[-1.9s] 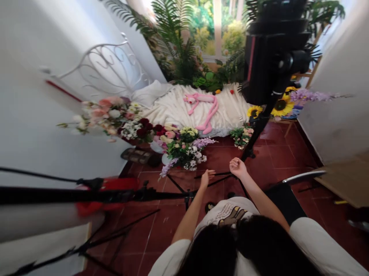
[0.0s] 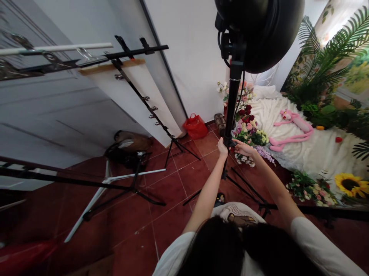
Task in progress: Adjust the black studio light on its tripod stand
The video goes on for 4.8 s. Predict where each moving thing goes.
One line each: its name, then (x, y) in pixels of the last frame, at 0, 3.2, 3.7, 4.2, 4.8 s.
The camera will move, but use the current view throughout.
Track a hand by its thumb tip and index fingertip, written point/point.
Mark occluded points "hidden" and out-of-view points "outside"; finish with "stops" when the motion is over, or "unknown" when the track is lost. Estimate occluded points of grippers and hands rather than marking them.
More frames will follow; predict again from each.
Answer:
black studio light with round reflector on tripod stand: (234, 88) (232, 87) (229, 138) stops
left hand: (222, 136)/(225, 140) (219, 137)/(227, 141) (249, 168)/(254, 173) (342, 198)/(344, 214) (343, 198)/(341, 214)
right hand: (233, 147)/(230, 142) (236, 146)/(236, 149) (271, 183)/(269, 182) (319, 223)/(313, 220) (331, 221)/(323, 233)

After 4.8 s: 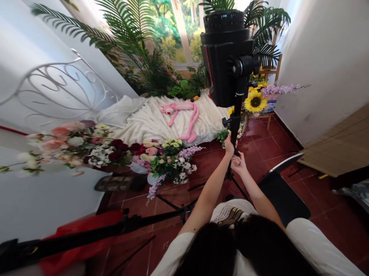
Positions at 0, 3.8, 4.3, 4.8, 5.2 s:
black studio light with round reflector on tripod stand: (86, 235) (86, 235) (86, 235) outside outside
black cylindrical studio light with red stripe on tripod stand: (229, 65) (226, 103) (231, 98) (231, 98) hidden
left hand: (228, 134)/(235, 142) (227, 142)/(231, 147) unknown
right hand: (237, 150)/(241, 160) (237, 155)/(241, 159) (210, 164)/(213, 163) (161, 190)/(168, 189) (112, 211)/(126, 208)

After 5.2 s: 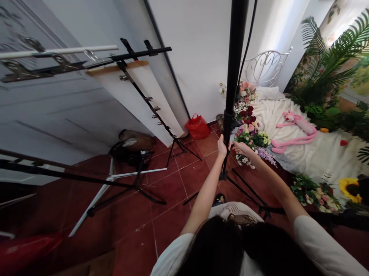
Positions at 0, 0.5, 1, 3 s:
right hand: (230, 139)/(232, 145) (228, 145)/(232, 148) (231, 147)/(233, 149) (216, 134)/(220, 133)

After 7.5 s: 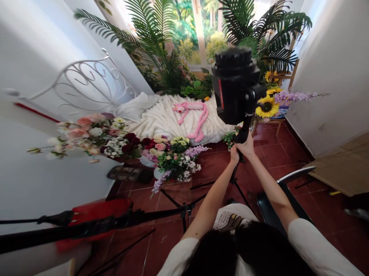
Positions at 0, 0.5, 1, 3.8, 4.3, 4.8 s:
black studio light with round reflector on tripod stand: (86, 228) (86, 228) (86, 228) outside outside outside
black cylindrical studio light with red stripe on tripod stand: (236, 88) (242, 64) (240, 62) hidden hidden hidden
right hand: (233, 139)/(240, 129) (235, 135)/(244, 125) (241, 157)/(245, 165) (139, 200)/(134, 201) (127, 223)/(114, 216) (47, 258)/(61, 238)

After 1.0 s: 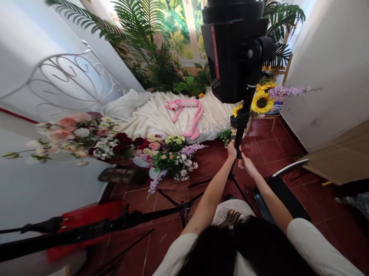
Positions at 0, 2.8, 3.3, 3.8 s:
black studio light with round reflector on tripod stand: (86, 232) outside outside outside
right hand: (238, 153)/(242, 161) (135, 201)/(130, 202) (123, 225)/(109, 219) (36, 266)/(50, 245)

